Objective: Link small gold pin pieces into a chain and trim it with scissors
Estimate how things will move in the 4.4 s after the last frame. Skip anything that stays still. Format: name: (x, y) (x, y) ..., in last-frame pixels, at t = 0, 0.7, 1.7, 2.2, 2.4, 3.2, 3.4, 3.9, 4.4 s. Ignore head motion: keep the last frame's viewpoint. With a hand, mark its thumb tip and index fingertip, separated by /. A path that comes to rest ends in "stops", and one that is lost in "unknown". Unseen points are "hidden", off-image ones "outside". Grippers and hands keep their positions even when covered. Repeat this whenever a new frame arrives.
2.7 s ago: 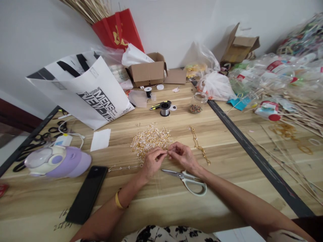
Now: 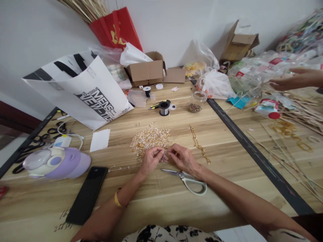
thin gold beaded chain: (143, 166) (143, 166) (142, 166) (143, 167) (148, 165) (153, 165) stops
left hand: (167, 151)/(166, 154) (167, 153)/(167, 154) (169, 156)/(170, 157) (173, 161)/(175, 158) (166, 143)/(169, 134) (161, 110)/(162, 99) (160, 109)/(161, 99) (163, 108)/(169, 98) (168, 140)/(170, 140)
right hand: (170, 154)/(169, 155) (166, 155)/(167, 156) (167, 160)/(166, 162) (175, 162)/(175, 163) (177, 166)/(176, 167) (186, 178)/(183, 180) (186, 181)/(183, 183) (186, 194)/(186, 195) (190, 180)/(189, 184)

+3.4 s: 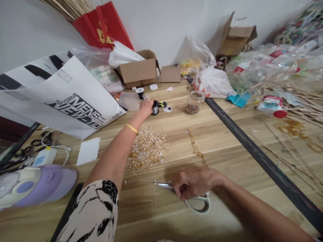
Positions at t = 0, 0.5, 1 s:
left hand: (155, 113)/(155, 101) (158, 112)/(163, 100) (163, 149)/(166, 149)
right hand: (185, 200)/(182, 202) (186, 218)/(186, 219) (189, 200)/(188, 205)

